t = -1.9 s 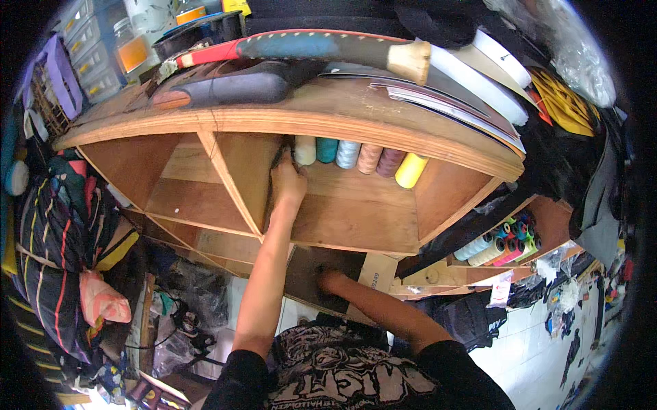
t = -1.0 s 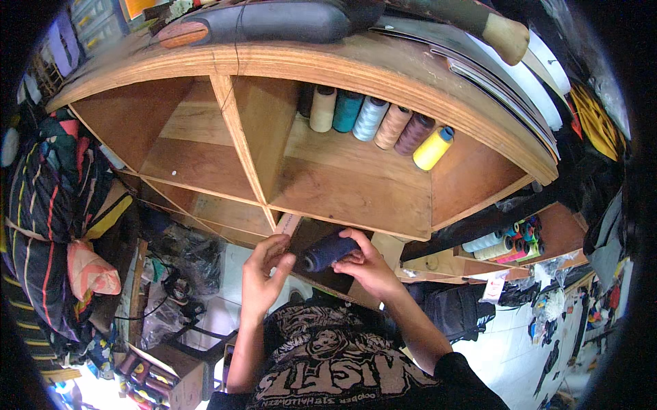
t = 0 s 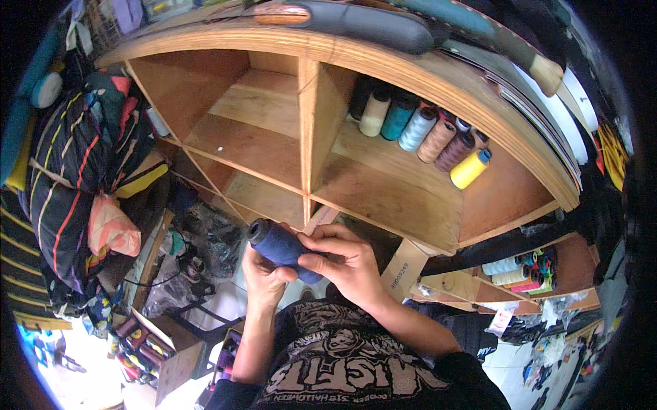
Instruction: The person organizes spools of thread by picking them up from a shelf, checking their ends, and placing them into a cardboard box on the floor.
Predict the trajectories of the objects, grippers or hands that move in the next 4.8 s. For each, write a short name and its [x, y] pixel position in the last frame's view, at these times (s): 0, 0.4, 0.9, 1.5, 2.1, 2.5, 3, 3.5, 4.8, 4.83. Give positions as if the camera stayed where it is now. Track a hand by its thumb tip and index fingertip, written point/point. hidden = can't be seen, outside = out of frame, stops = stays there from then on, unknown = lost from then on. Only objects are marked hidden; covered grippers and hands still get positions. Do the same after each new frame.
navy blue thread spool: [284, 249] [274, 254] [225, 264] [233, 261] [215, 252] [228, 265] [244, 264] [243, 257] [217, 253] [217, 253]
left hand: [289, 278]/[279, 227] [262, 269]/[260, 230] [212, 270]/[213, 236] [221, 264]/[226, 239] [199, 263]/[209, 235] [202, 261]/[224, 229] [230, 257]/[241, 244] [229, 261]/[230, 236] [199, 260]/[204, 234] [200, 261]/[204, 234]
right hand: [302, 263]/[303, 240] [300, 225]/[296, 227] [276, 238]/[275, 220] [305, 227]/[295, 228] [350, 230]/[349, 234] [282, 245]/[275, 227] [248, 260]/[246, 246] [254, 239]/[255, 233] [247, 263]/[249, 251] [247, 257]/[250, 248]

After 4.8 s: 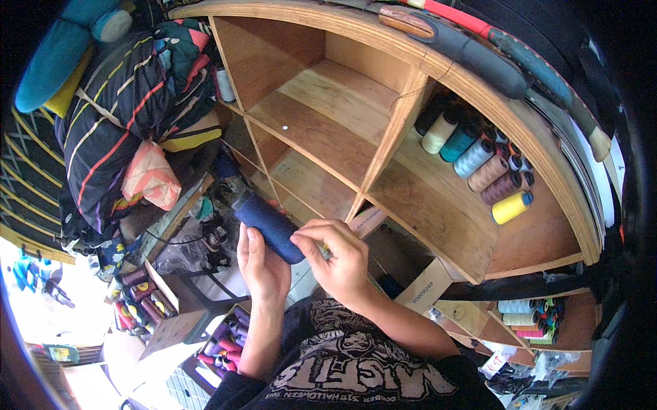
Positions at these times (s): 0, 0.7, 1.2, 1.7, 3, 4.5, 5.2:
navy blue thread spool: [268, 227] [256, 241] [261, 247] [237, 250] [229, 247] [220, 243] [225, 240]
left hand: [248, 230]/[257, 205] [223, 236]/[259, 202] [227, 237]/[266, 220] [206, 241]/[239, 227] [196, 245]/[228, 223] [186, 248]/[214, 219] [191, 248]/[216, 208]
right hand: [298, 238]/[303, 230] [279, 260]/[282, 222] [279, 235]/[279, 233] [326, 204]/[326, 198] [304, 230]/[306, 232] [255, 253]/[263, 239] [274, 229]/[272, 227]

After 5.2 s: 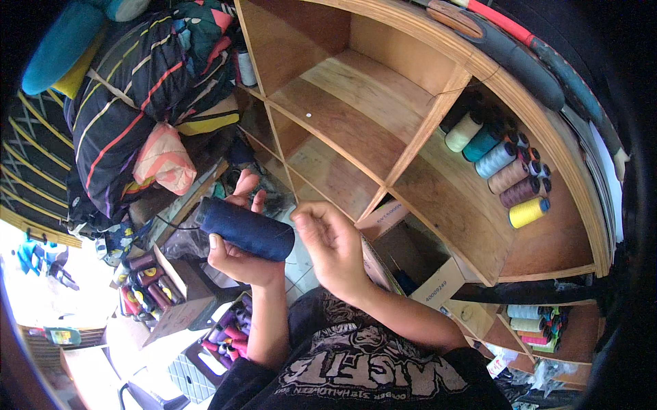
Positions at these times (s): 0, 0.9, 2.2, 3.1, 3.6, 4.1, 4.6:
navy blue thread spool: [245, 230] [238, 236] [276, 221] [289, 229] [281, 225] [262, 212] [249, 208]
left hand: [208, 237]/[236, 195] [198, 239]/[233, 204] [241, 226]/[265, 190] [273, 236]/[283, 200] [279, 234]/[284, 198] [230, 211]/[256, 184] [214, 213]/[237, 187]
right hand: [299, 220]/[297, 218] [287, 245]/[287, 233] [326, 219]/[326, 212] [313, 217]/[315, 212] [304, 226]/[309, 218] [320, 219]/[326, 183] [328, 254]/[318, 252]

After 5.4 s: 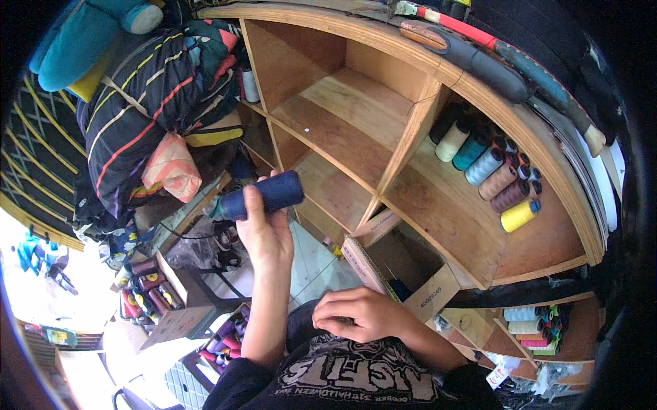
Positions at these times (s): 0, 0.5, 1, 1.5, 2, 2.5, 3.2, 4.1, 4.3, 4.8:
navy blue thread spool: [261, 197] [333, 246] [331, 206] [355, 221] [381, 224] [417, 235] [437, 141] [435, 135] stops
left hand: [249, 190]/[254, 181] [308, 249]/[309, 204] [311, 208]/[310, 188] [349, 228]/[327, 195] [365, 228]/[357, 175] [405, 228]/[423, 192] [394, 229]/[404, 208] [366, 299]/[377, 291] [365, 299]/[379, 292] [361, 306]/[374, 298]
right hand: [324, 326]/[321, 320] [382, 166]/[369, 173] [357, 239]/[358, 232] [374, 210]/[376, 206] [396, 214]/[376, 222] [407, 260]/[399, 244] [421, 150]/[441, 147] [389, 294]/[388, 290] [383, 288]/[386, 282] [399, 300]/[403, 282]

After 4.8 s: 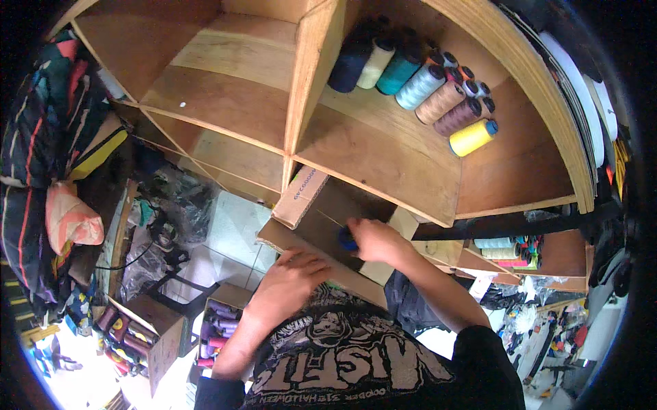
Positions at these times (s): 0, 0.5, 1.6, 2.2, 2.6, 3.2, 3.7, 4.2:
bright blue thread spool: [349, 240] [381, 250] [353, 177] [313, 184] [284, 204] [266, 207] [241, 266] [244, 203]
open brown cardboard box: [337, 225] [354, 219] [357, 240] stops
left hand: [317, 285]/[328, 272] [342, 279]/[342, 243] [351, 226]/[325, 196] [297, 236]/[329, 196] [274, 253]/[307, 207] [271, 265]/[301, 204] [235, 310]/[280, 211] [250, 262]/[275, 203]
right hand: [357, 254]/[354, 232] [386, 272]/[392, 228] [362, 206]/[372, 191] [424, 180]/[396, 174] [312, 212]/[330, 158] [359, 155]/[336, 147] [267, 234]/[259, 189] [315, 207]/[308, 196]

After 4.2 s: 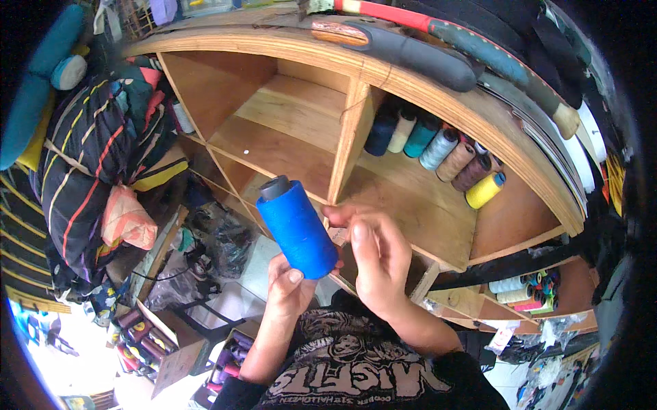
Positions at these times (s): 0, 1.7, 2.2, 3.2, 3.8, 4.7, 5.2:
bright blue thread spool: [297, 229] [375, 194] [376, 145] stops
open brown cardboard box: [375, 272] [375, 272] [375, 272] [387, 276] [429, 331] outside [451, 380]
left hand: [293, 273]/[316, 237] [341, 258]/[330, 219] [341, 264]/[339, 245] [330, 259]/[317, 256] [344, 298]/[343, 286] [418, 365]/[424, 354] [428, 344]/[429, 333]
right hand: [346, 232]/[341, 226] [362, 223]/[376, 194] [365, 165]/[385, 150] [382, 327]/[382, 316] [383, 378]/[386, 367] outside [393, 399]/[407, 391]

